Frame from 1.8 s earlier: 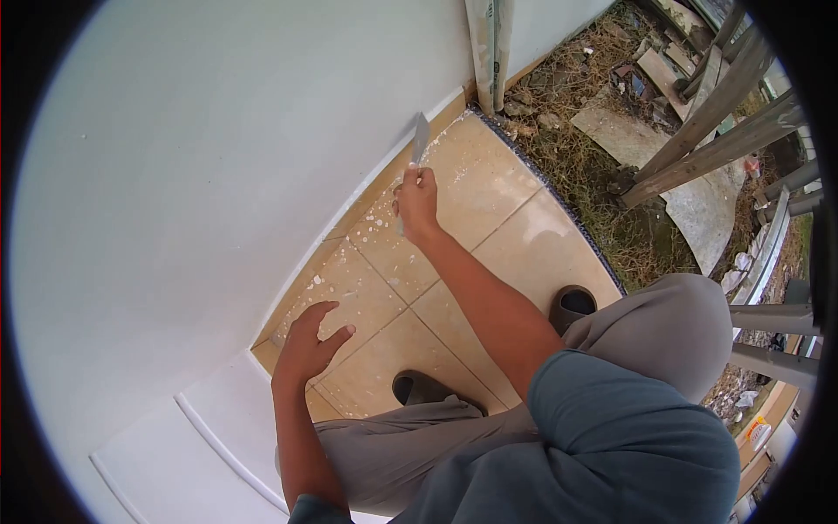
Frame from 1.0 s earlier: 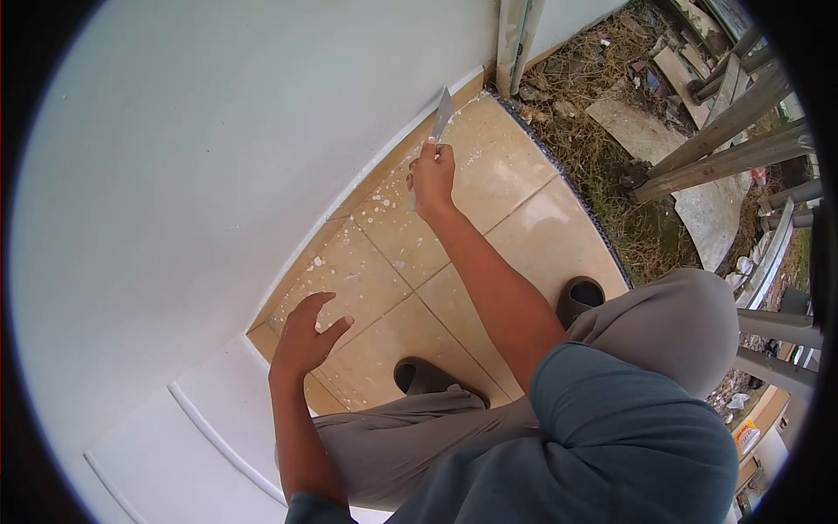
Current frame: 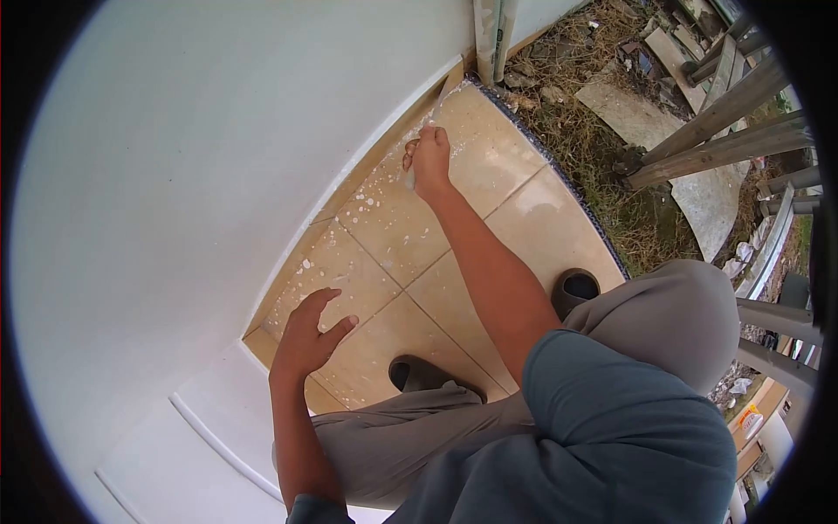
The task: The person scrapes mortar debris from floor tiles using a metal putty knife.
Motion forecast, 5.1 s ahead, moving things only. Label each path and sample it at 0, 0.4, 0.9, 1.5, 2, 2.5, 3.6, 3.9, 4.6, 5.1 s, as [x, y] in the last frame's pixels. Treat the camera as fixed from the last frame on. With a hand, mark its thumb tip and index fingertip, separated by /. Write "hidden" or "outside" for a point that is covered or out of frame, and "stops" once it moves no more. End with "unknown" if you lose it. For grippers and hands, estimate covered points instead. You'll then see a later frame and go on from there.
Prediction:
metal putty knife: [439, 107] [443, 105] [374, 185] [367, 185] [379, 174] [392, 150] [451, 88] [434, 107] [455, 94] [456, 87]
left hand: [355, 319]/[337, 294] [353, 318]/[335, 291] [361, 317]/[342, 287] [352, 326]/[335, 299] [351, 332]/[333, 302] [355, 326]/[337, 298] [358, 321]/[339, 293] [360, 318]/[341, 289] [357, 318]/[340, 291] [368, 306]/[348, 282]
right hand: [428, 123]/[418, 133] [430, 126]/[421, 136] [370, 198]/[367, 210] [364, 196]/[364, 206] [371, 187]/[374, 198] [382, 158]/[382, 172] [442, 94]/[432, 106] [426, 121]/[415, 133] [448, 104]/[437, 114] [447, 109]/[438, 117]

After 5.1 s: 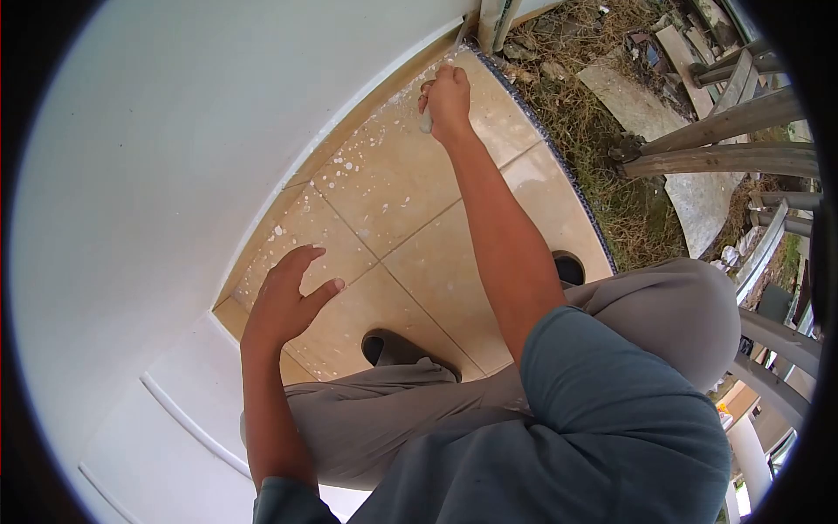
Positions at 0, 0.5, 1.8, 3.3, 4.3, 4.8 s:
metal putty knife: [454, 50] [408, 90] [367, 129] [419, 123] [373, 118] [376, 121]
left hand: [342, 283]/[322, 254] [338, 294]/[321, 261] [324, 297]/[305, 266] [313, 315]/[291, 273] [302, 373]/[273, 328] [323, 384]/[297, 335]
right hand: [441, 72]/[431, 80] [396, 105]/[387, 119] [353, 148]/[344, 163] [416, 124]/[404, 128] [388, 114]/[399, 109] [390, 122]/[400, 117]

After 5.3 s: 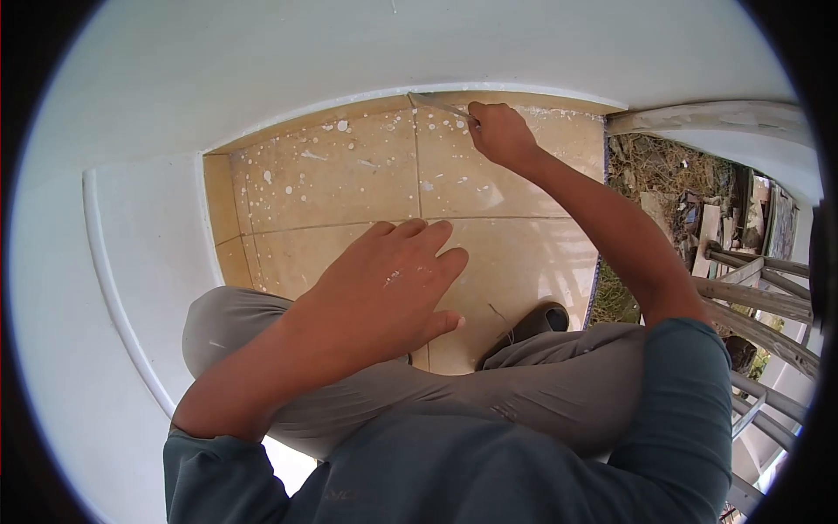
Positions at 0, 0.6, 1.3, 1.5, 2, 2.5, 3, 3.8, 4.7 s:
metal putty knife: [453, 113] [472, 110] [483, 105] [461, 105] [494, 105] [469, 105] [479, 124] [517, 191] [476, 161]
left hand: [451, 317]/[452, 256] [417, 311]/[413, 255] [429, 321]/[429, 267] [436, 326]/[438, 272] [423, 318]/[421, 257] [433, 308]/[429, 248] [446, 333]/[448, 272] [468, 306]/[471, 227] [452, 291]/[451, 204]
right hand: [480, 120]/[488, 123] [486, 118]/[494, 121] [496, 114]/[503, 115] [480, 113]/[488, 115] [509, 112]/[519, 116] [487, 116]/[493, 120] [505, 137]/[490, 119] [524, 234]/[530, 195] [493, 195]/[494, 165]

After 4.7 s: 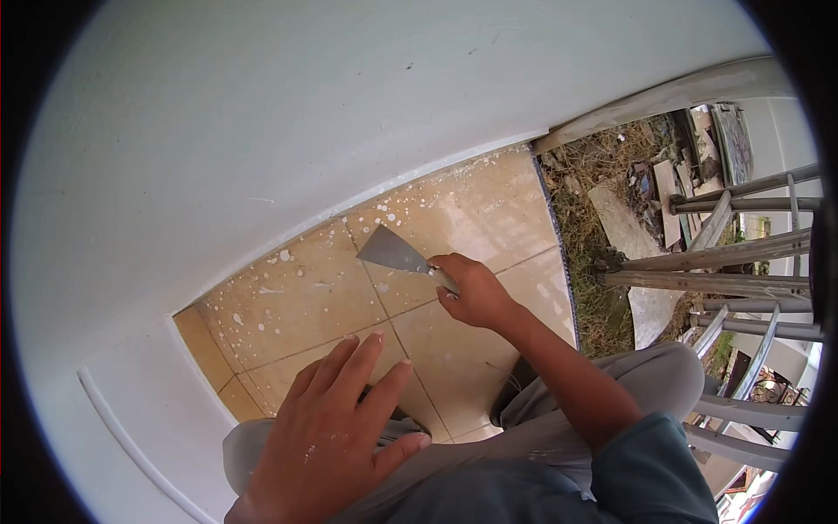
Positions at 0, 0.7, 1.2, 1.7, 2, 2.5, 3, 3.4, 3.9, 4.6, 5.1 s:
metal putty knife: [415, 263] [533, 175] [531, 177] [505, 219] [580, 192] [590, 207] [484, 252] [440, 237] [420, 237] [404, 246] [396, 245]
left hand: [423, 442]/[396, 376] [401, 439]/[366, 377] [437, 448]/[407, 388] [452, 438]/[424, 381] [437, 447]/[400, 390] [424, 452]/[389, 395] [403, 450]/[363, 393] [420, 469]/[384, 405] [405, 474]/[350, 410] [413, 474]/[369, 414] unknown
right hand: [442, 289]/[433, 261] [561, 178]/[549, 169] [555, 181]/[546, 170] [531, 226]/[518, 215] [599, 197]/[589, 188] [612, 209]/[602, 197] [513, 268]/[499, 249] [467, 259]/[459, 247] [441, 270]/[445, 268] [426, 281]/[426, 268] [412, 278]/[417, 276]

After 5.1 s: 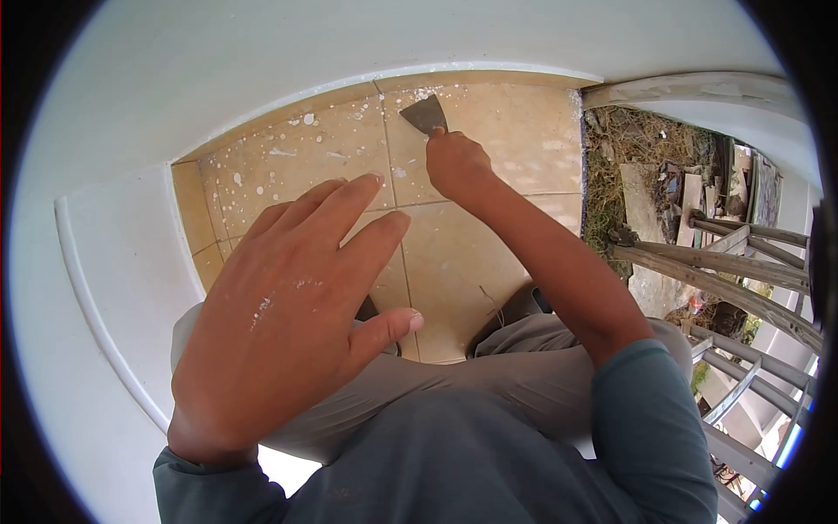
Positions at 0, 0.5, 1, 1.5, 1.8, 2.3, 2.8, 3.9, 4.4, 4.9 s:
metal putty knife: [432, 124] [435, 116] [453, 120] [455, 105] [467, 113] [482, 111] [504, 133] [446, 120] [401, 122] [395, 134]
right hand: [439, 160]/[443, 162] [436, 150]/[441, 140] [454, 156]/[460, 146] [455, 138]/[458, 141] [467, 148]/[469, 148] [488, 142]/[485, 140] [506, 159]/[505, 158] [447, 156]/[454, 143] [405, 158]/[412, 158] [395, 161]/[403, 142]

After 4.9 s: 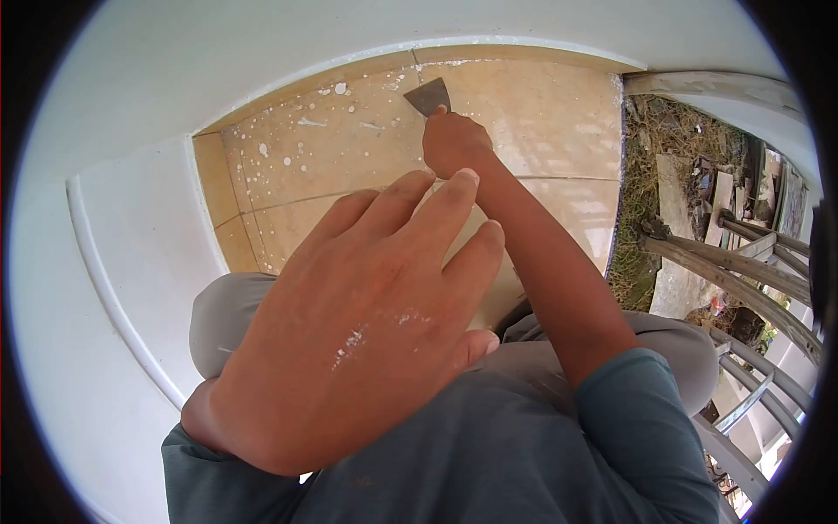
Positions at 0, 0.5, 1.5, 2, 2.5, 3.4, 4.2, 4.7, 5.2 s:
metal putty knife: [435, 106] [520, 178] [480, 135] [577, 95] [579, 175] [531, 159] [552, 134] [561, 147] [565, 168]
left hand: [481, 341]/[482, 236] [308, 189]/[295, 81] [349, 243]/[324, 136] [462, 347]/[460, 284] [477, 337]/[475, 272] [480, 359]/[468, 264] [486, 345]/[467, 249] [496, 344]/[478, 244] [465, 338]/[433, 237]
right hand: [435, 134]/[443, 115] [540, 211]/[532, 177] [496, 169]/[492, 137] [609, 136]/[589, 96] [610, 203]/[591, 176] [555, 200]/[550, 178] [573, 176]/[563, 142] [575, 186]/[569, 148] [604, 188]/[575, 167]

